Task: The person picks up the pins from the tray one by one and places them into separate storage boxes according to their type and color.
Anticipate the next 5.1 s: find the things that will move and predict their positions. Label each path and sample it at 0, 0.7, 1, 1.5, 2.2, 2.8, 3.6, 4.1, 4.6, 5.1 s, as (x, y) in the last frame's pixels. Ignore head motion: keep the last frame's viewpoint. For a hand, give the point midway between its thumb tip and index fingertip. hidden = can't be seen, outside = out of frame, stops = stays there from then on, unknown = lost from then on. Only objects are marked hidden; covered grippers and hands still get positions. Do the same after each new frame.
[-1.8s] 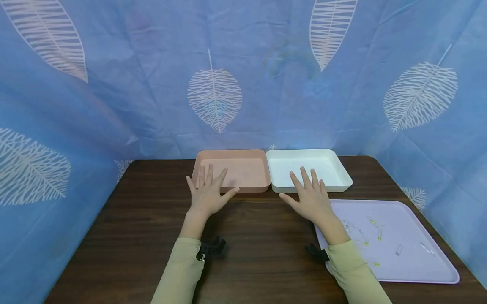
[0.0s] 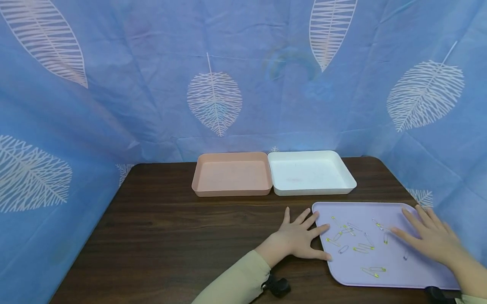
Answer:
lavender plastic tray: (388, 243) (385, 243) (372, 240) (345, 236) (304, 232) (283, 231) (271, 229) stops
left hand: (337, 240) (331, 239) (321, 237) (297, 234) unknown
right hand: (405, 217) (414, 229) (403, 226) (380, 228) (347, 231) (328, 233) (317, 233) (317, 228) (309, 213) (316, 208)

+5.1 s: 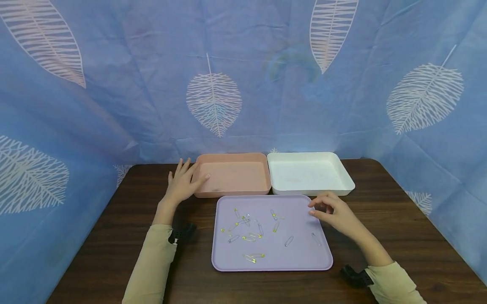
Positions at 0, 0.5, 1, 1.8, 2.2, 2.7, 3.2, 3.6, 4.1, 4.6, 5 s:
silver safety pin: (315, 238) (315, 238) (315, 238) (316, 238) (316, 238) (311, 239) (311, 237) (310, 237) (308, 232) (298, 225) (289, 218)
right hand: (316, 210) (319, 221) (320, 230) (321, 235) (321, 237) (323, 237) (322, 238) (323, 237) (320, 231) (310, 223) (300, 215)

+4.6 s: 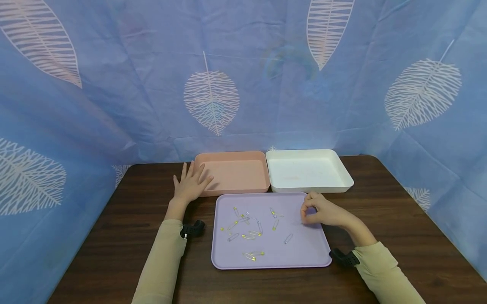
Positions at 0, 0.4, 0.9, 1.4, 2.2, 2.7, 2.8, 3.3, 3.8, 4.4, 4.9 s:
silver safety pin: (297, 223) (288, 216) (274, 205) (262, 190) (253, 169) (248, 165) (248, 165) (251, 164) (253, 165) stops
right hand: (309, 221) (299, 213) (284, 203) (273, 190) (264, 167) (259, 163) (258, 162) (259, 161) (260, 162) (268, 170) (273, 184)

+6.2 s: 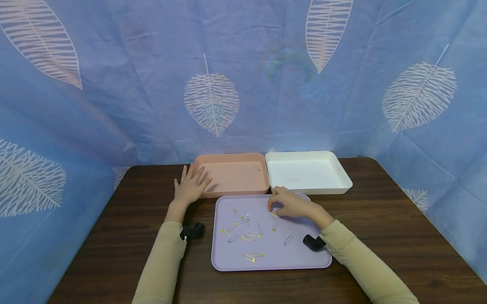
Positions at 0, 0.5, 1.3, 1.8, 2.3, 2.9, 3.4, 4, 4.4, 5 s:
silver safety pin: (272, 214) (272, 213) (273, 215) (274, 216) (271, 211) (257, 199) (242, 181) (236, 171) (237, 167) (240, 165)
right hand: (280, 213) (280, 214) (287, 213) (288, 213) (283, 209) (269, 193) (255, 181) (247, 170) (246, 165) (247, 159)

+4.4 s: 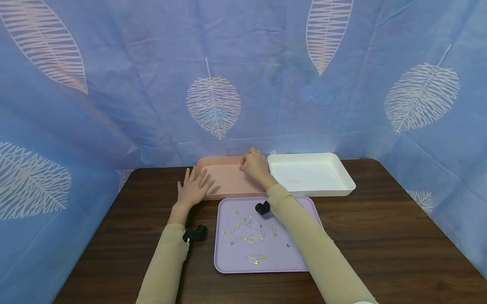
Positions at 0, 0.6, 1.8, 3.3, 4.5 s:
right hand: (248, 167) (249, 161) (254, 167) (256, 215) (262, 218)

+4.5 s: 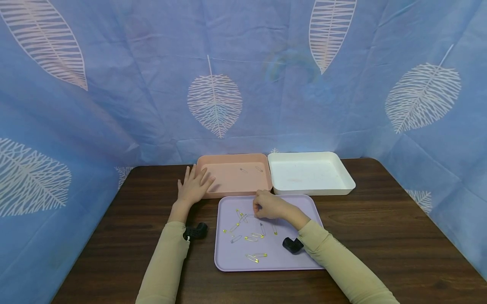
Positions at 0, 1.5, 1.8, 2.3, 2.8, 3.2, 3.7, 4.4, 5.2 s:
silver safety pin: (250, 216) (245, 191) (241, 185) (237, 176) (236, 174) (237, 175) (240, 178) stops
right hand: (263, 216) (254, 189) (251, 183) (246, 175) (244, 171) (245, 170) (244, 171) (246, 181) (251, 203)

